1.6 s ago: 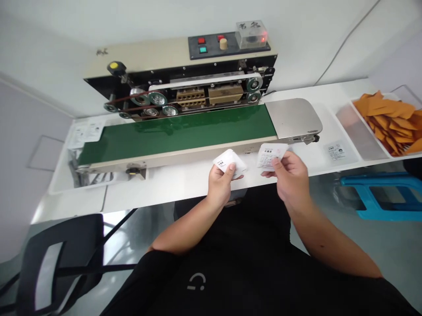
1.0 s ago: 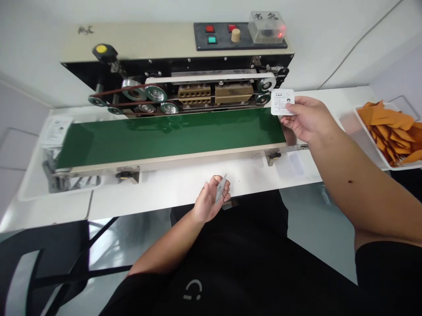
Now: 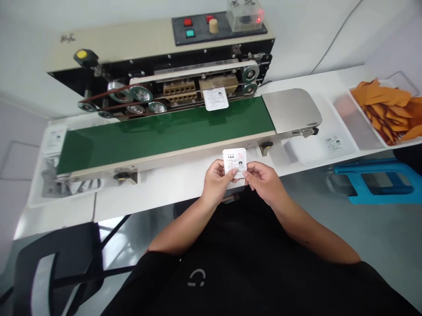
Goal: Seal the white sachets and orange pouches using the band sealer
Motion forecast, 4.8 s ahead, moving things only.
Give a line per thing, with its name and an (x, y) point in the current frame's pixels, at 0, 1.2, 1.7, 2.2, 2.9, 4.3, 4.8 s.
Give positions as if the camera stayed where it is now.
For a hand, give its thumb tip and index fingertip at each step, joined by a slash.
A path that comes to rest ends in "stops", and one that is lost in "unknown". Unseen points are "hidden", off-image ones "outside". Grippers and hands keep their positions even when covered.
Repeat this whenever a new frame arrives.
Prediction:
white sachet: (235, 162) (264, 89) (57, 137) stops
left hand: (238, 169)/(229, 169) (227, 172)/(225, 172) (224, 172)/(222, 172) (244, 181)/(242, 180) (250, 183)/(245, 183) (243, 179)/(238, 182) (246, 180)/(241, 183)
right hand: (241, 173)/(241, 173) (268, 95)/(270, 86) (294, 85)/(293, 75) (335, 138)/(335, 133) (327, 137)/(327, 137) unknown

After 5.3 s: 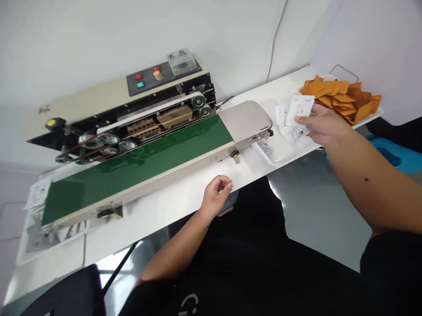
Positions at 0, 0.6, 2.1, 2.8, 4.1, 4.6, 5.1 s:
stack of white sachets: hidden (223, 169) (202, 189) (213, 192) (205, 191) stops
white sachet: hidden hidden (233, 169) (223, 183) (210, 246) (220, 111) (206, 114)
left hand: (232, 183)/(229, 182) (218, 171)/(216, 163) (200, 187)/(196, 182) (211, 187)/(212, 182) (203, 191)/(201, 184) stops

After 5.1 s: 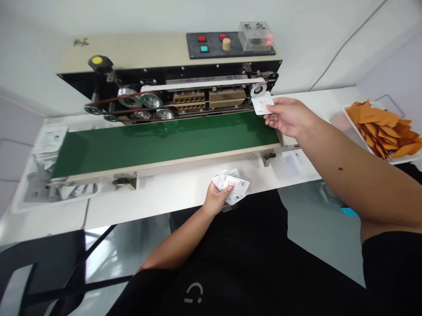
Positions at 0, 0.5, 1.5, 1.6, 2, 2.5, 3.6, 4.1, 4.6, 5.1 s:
stack of white sachets: (231, 186) (230, 179) (231, 182) (231, 181) (231, 182) (230, 182) (228, 181) (222, 175) (227, 177) (227, 178)
white sachet: (262, 104) (45, 145) stops
white sachet: hidden hidden (273, 164) (274, 166) (289, 144) (279, 104) (44, 144) stops
white sachet: hidden hidden hidden hidden hidden hidden hidden (240, 182) (276, 162) (275, 105)
left hand: (230, 187)/(225, 175) (229, 179)/(223, 170) (234, 184)/(225, 168) (234, 184)/(225, 168) (233, 184)/(226, 170) (233, 184)/(225, 170) (231, 181)/(223, 167) (229, 179)/(221, 166) (231, 180)/(221, 166) (231, 181)/(224, 169)
right hand: (263, 108)/(265, 107) (249, 182)/(250, 174) (278, 165)/(275, 164) (279, 165)/(274, 165) (284, 149)/(293, 139) (279, 106)/(285, 105) (239, 192)/(240, 184) (247, 179)/(249, 179) (275, 165)/(277, 157) (275, 111)/(276, 106)

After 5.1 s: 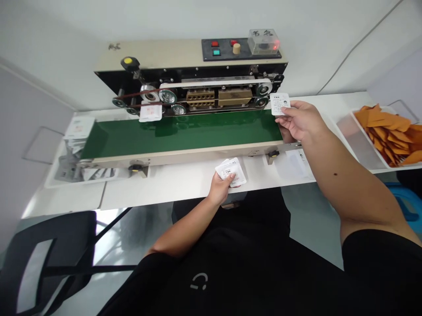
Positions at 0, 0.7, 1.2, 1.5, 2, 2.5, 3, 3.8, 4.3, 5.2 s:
white sachet: (280, 104) (85, 125) stops
white sachet: hidden hidden hidden (253, 173) (286, 105) (263, 104) (108, 114) stops
white sachet: hidden hidden hidden hidden hidden hidden hidden (249, 168) (256, 168) (289, 98)
left hand: (235, 173)/(229, 164) (235, 174)/(228, 163) (237, 177)/(235, 168) (236, 176)/(235, 171) (236, 175)/(235, 170) (235, 175)/(236, 170) (237, 175)/(235, 166) (239, 177)/(238, 172) stops
right hand: (280, 110)/(281, 105) (267, 151)/(268, 143) (240, 180)/(242, 180) (253, 172)/(254, 171) (286, 111)/(288, 108) (271, 105)/(272, 105) (252, 171)/(252, 163) (254, 171)/(253, 174) (259, 170)/(261, 167) (286, 108)/(287, 103)

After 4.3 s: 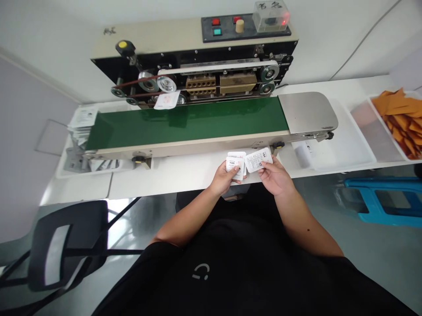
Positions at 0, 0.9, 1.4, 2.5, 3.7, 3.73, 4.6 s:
white sachet: (258, 160) (294, 79) (271, 86) (73, 107) stops
white sachet: hidden hidden hidden hidden (282, 90) (280, 89) (236, 95)
right hand: (261, 162)/(264, 158) (293, 94)/(295, 89) (277, 92)/(279, 90) (248, 166)/(247, 166) (286, 94)/(287, 91) (284, 93)/(285, 90) (250, 170)/(250, 167)

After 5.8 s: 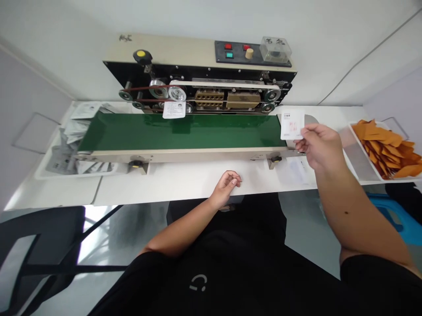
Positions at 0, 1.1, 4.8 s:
white sachet: (292, 125) (290, 111) hidden
left hand: (235, 179)/(237, 178) (234, 178)/(236, 178) (274, 201)/(270, 188)
right hand: (298, 129)/(300, 130) (297, 116)/(297, 114) (300, 185)/(302, 174)

